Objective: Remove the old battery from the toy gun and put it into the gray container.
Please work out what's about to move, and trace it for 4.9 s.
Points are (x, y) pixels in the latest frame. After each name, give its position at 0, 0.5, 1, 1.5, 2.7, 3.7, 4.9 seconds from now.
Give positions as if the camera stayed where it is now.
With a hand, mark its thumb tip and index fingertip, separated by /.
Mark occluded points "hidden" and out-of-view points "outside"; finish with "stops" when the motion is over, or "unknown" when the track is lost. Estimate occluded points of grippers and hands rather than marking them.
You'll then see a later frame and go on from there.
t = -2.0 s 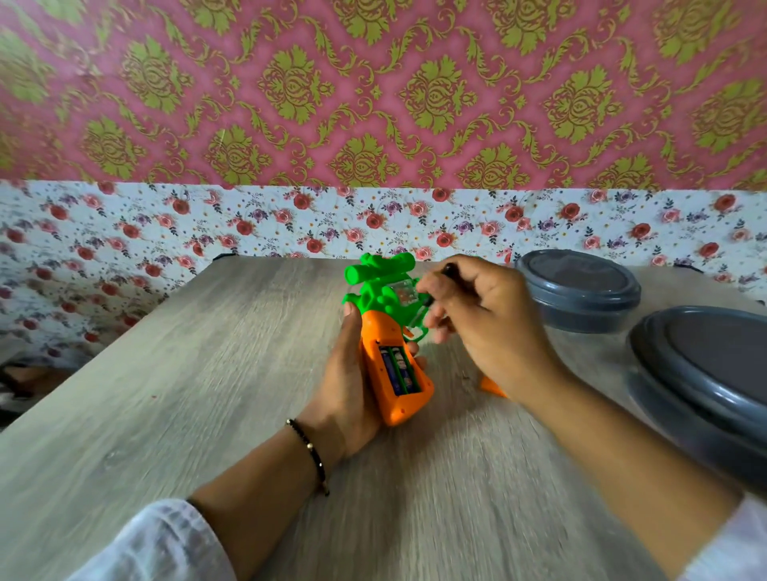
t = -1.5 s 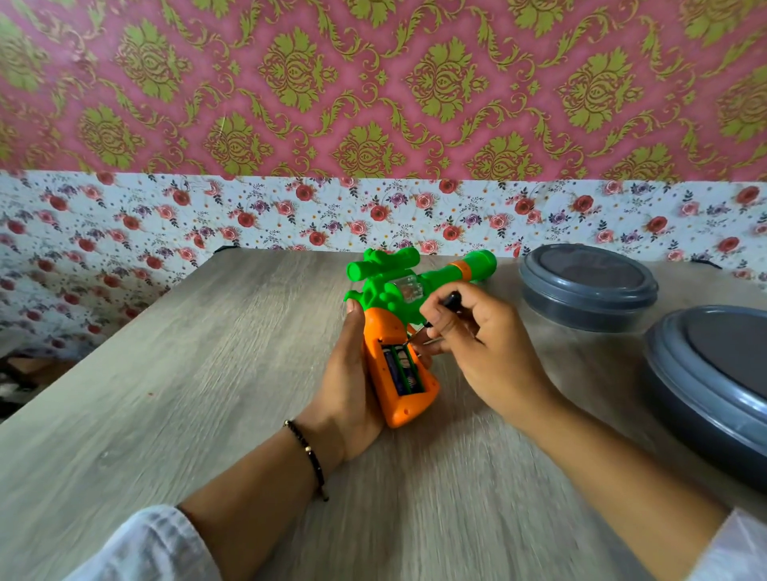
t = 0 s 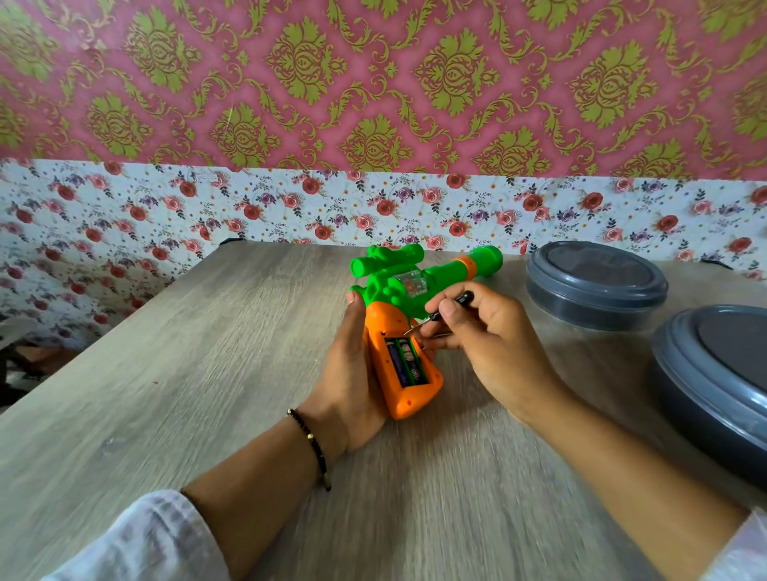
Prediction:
green and orange toy gun: (398, 303) (397, 303) (402, 302) (406, 300) (411, 302) stops
small black screwdriver: (437, 314) (430, 325) (429, 325) (435, 296) (437, 349) hidden (435, 331)
blue AA battery: (413, 359) (413, 359) (413, 359) (413, 359) (421, 369) (540, 398) hidden
left hand: (360, 291)/(420, 306) (354, 292)/(416, 309) (362, 295)/(433, 313) (395, 308)/(425, 314) (393, 309)/(429, 317) (389, 306)/(425, 320) (396, 305)/(434, 314)
right hand: (439, 299)/(428, 308) (423, 315)/(419, 322) (412, 316)/(413, 328) (422, 273)/(424, 297) (425, 352)/(418, 343) (547, 376)/(555, 379) (430, 322)/(414, 325)

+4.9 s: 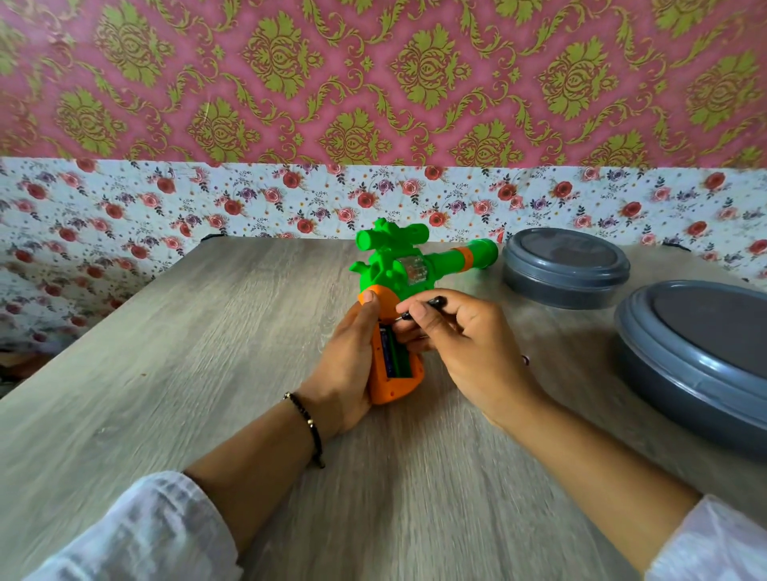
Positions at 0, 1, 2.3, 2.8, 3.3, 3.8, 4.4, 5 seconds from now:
small black screwdriver: (415, 310) (424, 308) (538, 345) (549, 335) (438, 309) (399, 360) (396, 361) (402, 344)
blue AA battery: (391, 352) (391, 352) (535, 394) (524, 381) (526, 378) stops
right hand: (410, 302)/(396, 306) (409, 312)/(392, 307) (526, 370)/(532, 373) (524, 352)/(545, 359) (417, 301)/(410, 319) (380, 355)/(394, 369) (397, 361)/(390, 359) (400, 346)/(382, 336)

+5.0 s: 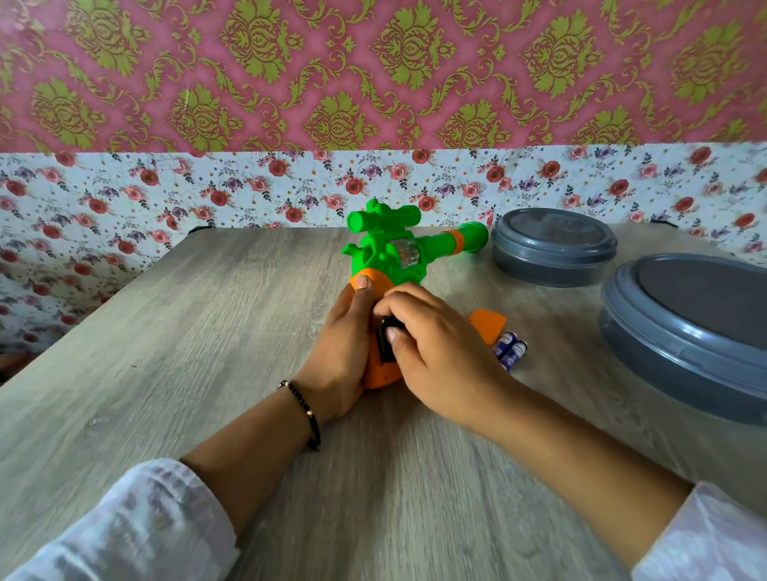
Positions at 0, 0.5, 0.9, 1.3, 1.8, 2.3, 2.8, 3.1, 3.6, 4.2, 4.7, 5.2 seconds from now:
green and orange toy gun: (388, 267) (390, 267) (393, 268) (392, 268) (389, 272) (380, 278) stops
small black screwdriver: (391, 325) (399, 315) (404, 318) (415, 316) (525, 305) (479, 357) (427, 418) (429, 422) (446, 422) stops
blue AA battery: (382, 340) (382, 340) (393, 340) (394, 340) (515, 353) (527, 363) stops
small round gray container: (552, 261) (552, 261) (552, 261) (552, 261) (552, 261) (552, 261) (552, 261) (552, 261) (552, 261) (560, 250) (578, 295) (559, 284)
small round gray lid: (555, 231) (555, 231) (555, 231) (555, 231) (555, 231) (555, 231) (555, 231) (555, 231) (555, 231) (559, 227) (580, 261) (561, 250)
left hand: (367, 276)/(398, 282) (367, 275)/(397, 277) (368, 276)/(401, 283) (366, 275)/(399, 280) (393, 300)/(390, 291) (387, 307)/(362, 299) (373, 312)/(354, 319) (368, 314)/(345, 318) (383, 302)/(333, 279) (585, 273)/(586, 220) (557, 269)/(531, 267) (499, 251)/(492, 261)
right hand: (388, 327)/(370, 318) (397, 325)/(372, 301) (395, 322)/(379, 312) (388, 321)/(413, 326) (506, 330)/(511, 323) (520, 319)/(547, 343) (413, 427)/(406, 414) (418, 426)/(408, 412) (485, 317)/(490, 318) (649, 292)/(648, 262) (622, 307)/(625, 274) (570, 301)/(561, 258)

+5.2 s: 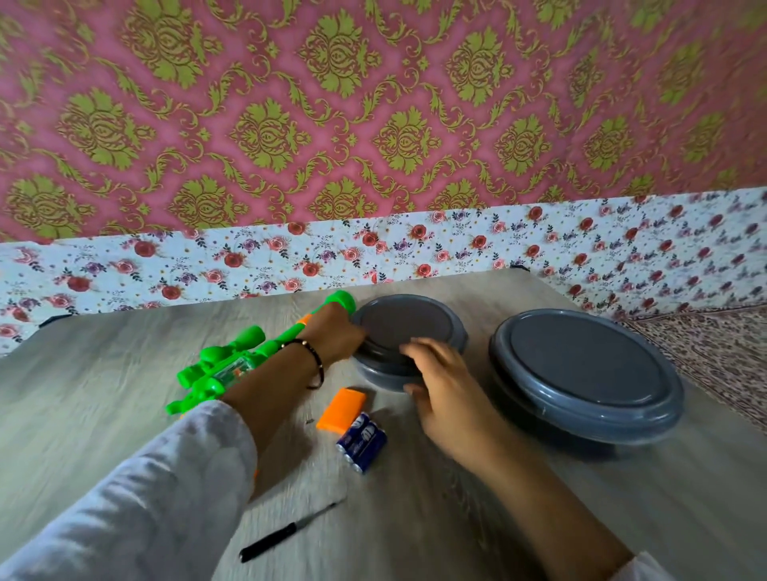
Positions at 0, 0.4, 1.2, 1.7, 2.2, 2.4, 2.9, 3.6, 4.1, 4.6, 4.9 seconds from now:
blue AA battery: (354, 434) (354, 434) (354, 434) (354, 434) (354, 434) (354, 434) (354, 434) (354, 434) (353, 429) (354, 429) (355, 385)
blue AA battery: (362, 442) (362, 442) (362, 442) (362, 442) (362, 442) (362, 442) (362, 442) (362, 442) (360, 441) (363, 440) (371, 392)
blue AA battery: (370, 450) (370, 450) (370, 450) (370, 450) (370, 450) (370, 450) (370, 450) (370, 450) (372, 452) (376, 451) (392, 405)
small round gray lid: (407, 326) (398, 335) (401, 336) (402, 336) (396, 331) (395, 329) (424, 303) (436, 309) stops
left hand: (360, 327)/(355, 337) (355, 309)/(361, 315) (372, 325)/(356, 319) (381, 402)/(339, 300) (372, 399)/(329, 295) (371, 393)/(333, 295) (367, 389)/(357, 329) (336, 423)/(363, 388) (357, 436)/(382, 396) (360, 449)/(375, 403) (372, 416)/(386, 366)
right hand: (409, 380)/(401, 339) (419, 392)/(410, 347) (393, 399)/(384, 357) (402, 393)/(422, 371) (394, 370)/(403, 355) (381, 357)/(389, 338) (426, 316)/(431, 297) (337, 432)/(371, 424) (328, 463)/(362, 403) (344, 457)/(364, 402) (364, 422)/(397, 398)

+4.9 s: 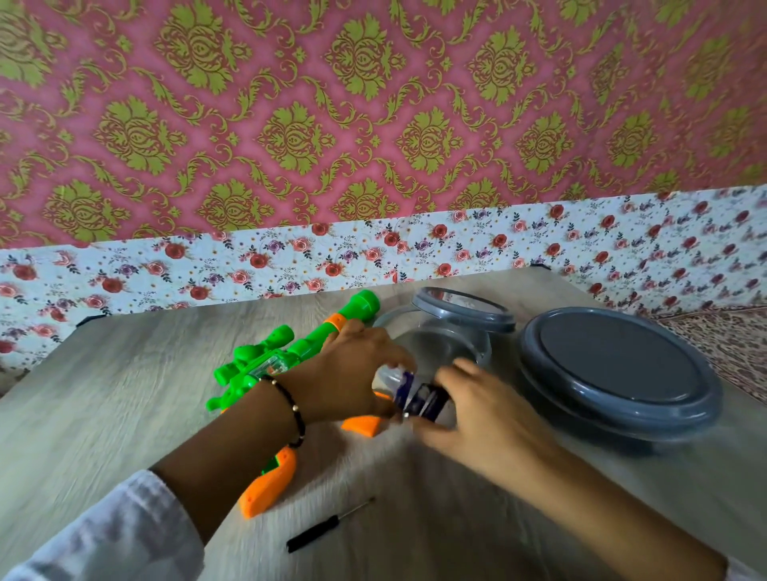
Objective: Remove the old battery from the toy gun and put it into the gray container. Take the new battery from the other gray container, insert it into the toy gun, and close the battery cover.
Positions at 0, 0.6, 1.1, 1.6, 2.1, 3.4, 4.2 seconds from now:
blue AA battery: (388, 382) (409, 350) hidden hidden hidden hidden hidden
small round gray lid: (465, 308) (465, 308) (459, 305) (440, 318) (433, 324) (432, 331) (429, 331)
left hand: (407, 412)/(418, 364) (415, 365)/(416, 334) (419, 371)/(391, 306) (420, 374)/(374, 308) (409, 388)/(369, 309) (396, 379)/(388, 345) (379, 306)/(373, 315)
right hand: (402, 419)/(431, 395) (432, 355)/(459, 338) (446, 315)/(460, 288) (429, 356)/(432, 329) (411, 368)/(412, 312) (431, 394)/(453, 351) (430, 386)/(446, 346)

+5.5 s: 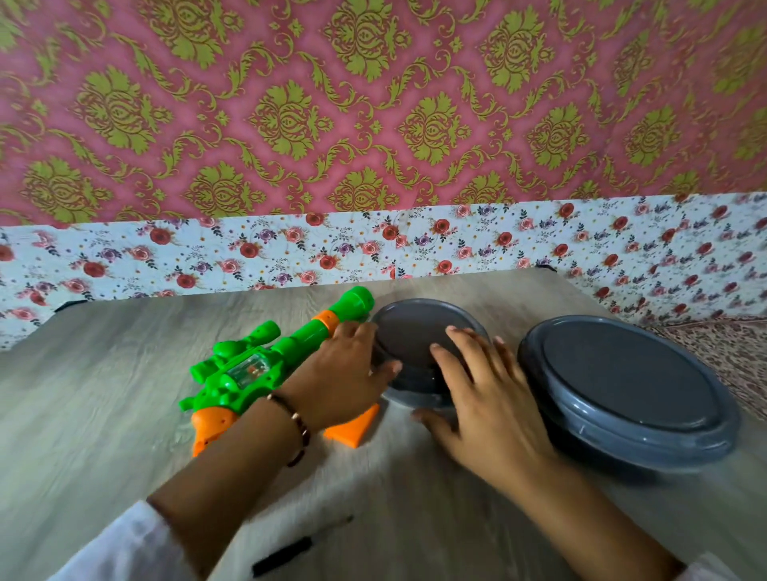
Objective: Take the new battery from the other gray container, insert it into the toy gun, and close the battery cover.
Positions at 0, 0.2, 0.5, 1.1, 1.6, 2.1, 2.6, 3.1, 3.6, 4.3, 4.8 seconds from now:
small round gray container: (429, 367) (423, 366) (446, 347) (498, 301) stops
small round gray lid: (429, 335) (423, 333) (446, 316) (501, 276) (499, 283) stops
large round gray container: (623, 409) (623, 409) (623, 409) (623, 409) (626, 421) (530, 442) (506, 442) (509, 438) (508, 443) (514, 432) (516, 429)
large round gray lid: (628, 374) (628, 374) (628, 374) (628, 374) (631, 379) (532, 398) (507, 401) (510, 408) (511, 416) (566, 362) (588, 360)
left hand: (404, 359)/(379, 323) (388, 408)/(388, 343) (409, 375)/(410, 322) (474, 332)/(475, 291) (532, 464)/(510, 393) (516, 497)/(416, 374) (523, 499)/(392, 369) (498, 479)/(410, 364) (490, 474)/(382, 366) (505, 485)/(414, 362) (510, 488)/(418, 363)
right hand: (423, 411)/(441, 356) (432, 412)/(440, 382) (446, 362)/(449, 349) (513, 306)/(521, 311) (541, 344)/(553, 319) (429, 358)/(467, 332) (431, 448)/(456, 357) (441, 457)/(466, 424) (448, 435)/(452, 429) (571, 384)/(582, 360) (575, 381)/(583, 350)

